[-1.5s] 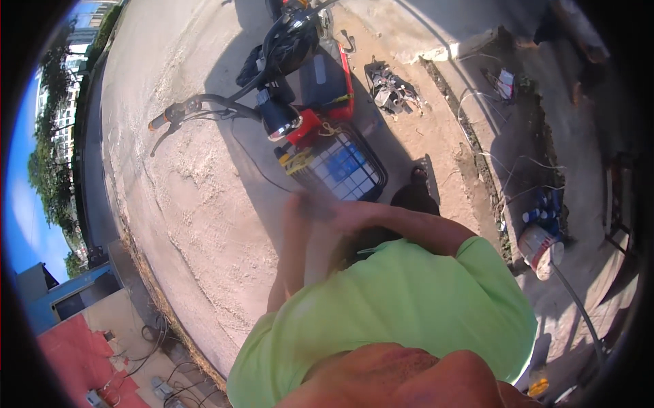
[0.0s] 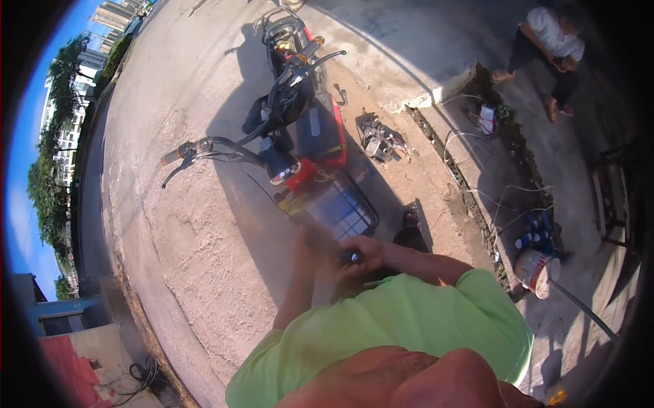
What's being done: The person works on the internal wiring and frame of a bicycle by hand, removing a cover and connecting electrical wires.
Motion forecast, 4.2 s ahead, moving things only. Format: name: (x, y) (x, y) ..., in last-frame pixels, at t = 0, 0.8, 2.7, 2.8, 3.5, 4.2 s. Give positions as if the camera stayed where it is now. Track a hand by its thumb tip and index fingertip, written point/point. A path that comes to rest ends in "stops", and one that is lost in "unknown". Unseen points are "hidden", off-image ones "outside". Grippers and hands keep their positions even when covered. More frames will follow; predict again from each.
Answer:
right hand: (341, 245)/(332, 262) (342, 249)/(334, 264) (428, 239)/(430, 245) (430, 240)/(433, 246) (430, 236)/(431, 240) (341, 241)/(333, 262)

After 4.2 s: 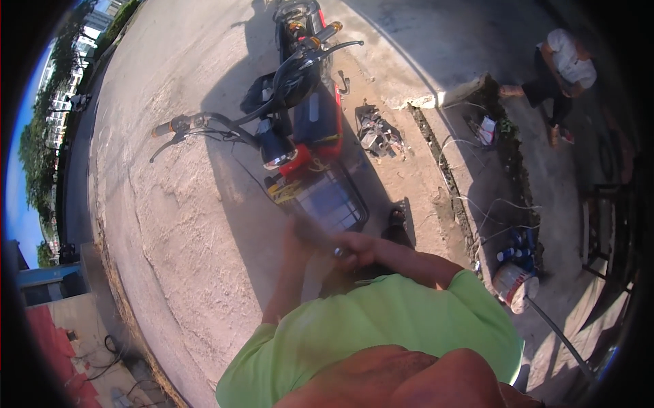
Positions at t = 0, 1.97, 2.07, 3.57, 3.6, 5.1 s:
black cordless power driver: (319, 240) (323, 238) (323, 238) (316, 235) (314, 236) (307, 214)
left hand: (290, 217)/(303, 219) (300, 218)/(311, 220) (300, 217)/(311, 219) (303, 218)/(308, 220) (305, 219)/(309, 221) (294, 205)/(278, 199)
right hand: (330, 237)/(320, 257) (335, 253)/(336, 257) (335, 251)/(338, 258) (330, 253)/(332, 256) (330, 253)/(332, 257) (407, 249)/(408, 260)

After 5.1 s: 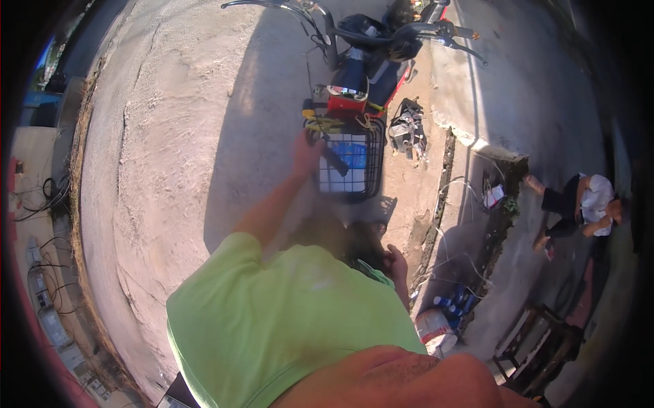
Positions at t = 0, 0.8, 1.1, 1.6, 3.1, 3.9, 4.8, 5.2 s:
left hand: (323, 141)/(311, 125) (431, 155)/(420, 123) (465, 85)/(460, 67) (407, 220)/(404, 217) (301, 69)/(281, 57) (386, 209)/(387, 203) (421, 166)/(415, 165) (513, 87)/(509, 78)
right hand: (392, 244)/(387, 254) (419, 259)/(414, 266) (421, 265)/(415, 264) (421, 257)/(417, 259) (448, 242)/(443, 244) (453, 257)/(452, 248) (491, 199)/(486, 196) (516, 137)/(512, 137)

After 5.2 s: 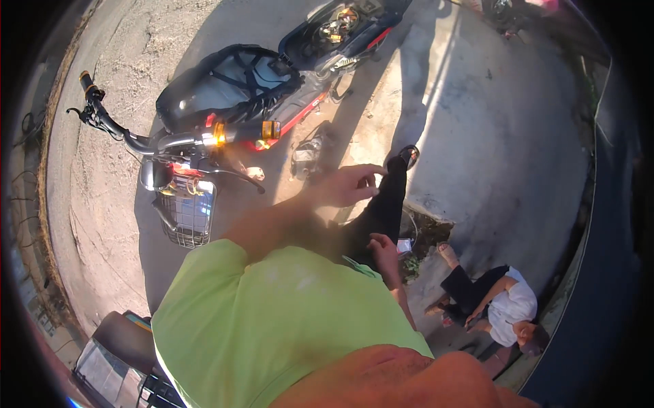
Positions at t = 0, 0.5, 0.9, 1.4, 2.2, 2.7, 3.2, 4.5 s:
wire bundle with small grey module: (313, 177) (313, 177) (313, 177) (313, 177) (313, 177) (313, 177) (314, 185) (321, 203)
left hand: (372, 194)/(381, 174) (326, 216)/(328, 220) (394, 193)/(391, 197) (414, 93)/(404, 93) (404, 137)/(403, 136) (341, 173)/(343, 178) (318, 175)/(310, 175) (305, 155)/(295, 163)
right hand: (372, 242)/(371, 236) (455, 160)/(447, 159) (466, 99)/(459, 99) (427, 55)/(427, 69) (425, 81)/(425, 86) (374, 102)/(372, 102) (362, 97)/(354, 96) (369, 99)/(362, 97)

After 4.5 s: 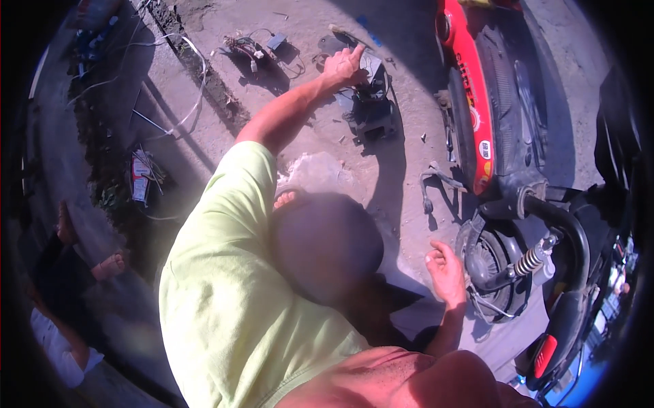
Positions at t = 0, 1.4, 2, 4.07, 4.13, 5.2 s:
grey plastic cover panel: (369, 100) (364, 92) (366, 82) hidden hidden (592, 322)
black electrical box with cable: (367, 70) (264, 75) (264, 75) hidden hidden hidden
left hand: (366, 74)/(361, 49) (347, 112)/(362, 98) (335, 92)/(348, 76) unknown
right hand: (428, 260)/(433, 245) (428, 260)/(434, 244) (429, 261)/(435, 244) (594, 358)/(598, 348) (594, 359)/(599, 349) (565, 364)/(593, 329)

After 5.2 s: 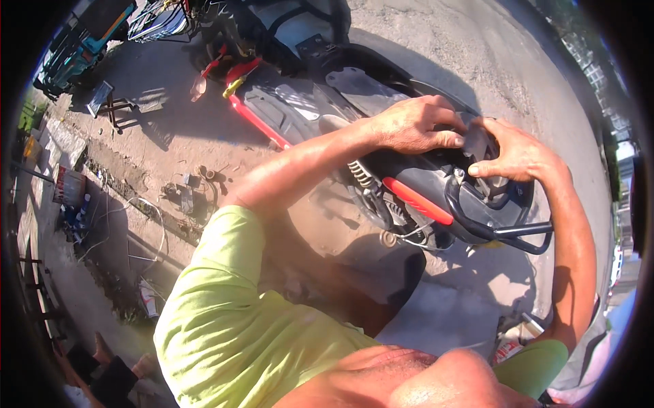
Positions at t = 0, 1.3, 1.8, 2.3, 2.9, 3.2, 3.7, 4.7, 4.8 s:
grey plastic cover panel: (419, 120) (407, 116) (436, 116) (453, 104) (384, 59) (372, 52) (419, 65) (452, 129) (456, 130)
left hand: (458, 146)/(461, 128) (363, 78)/(361, 70) (413, 132)/(434, 94) (445, 103)/(466, 100) (378, 39)/(388, 25) (352, 32)/(358, 12) (404, 58)/(415, 43) (428, 143)/(459, 123) (434, 155)/(460, 123)
right hand: (477, 174)/(481, 122) (485, 174)/(474, 115) (479, 158)/(478, 110) (477, 124)/(484, 118) (492, 126)/(488, 123) (468, 151)/(470, 137) (448, 145)/(439, 135) (499, 112)/(493, 101) (496, 112)/(489, 102)

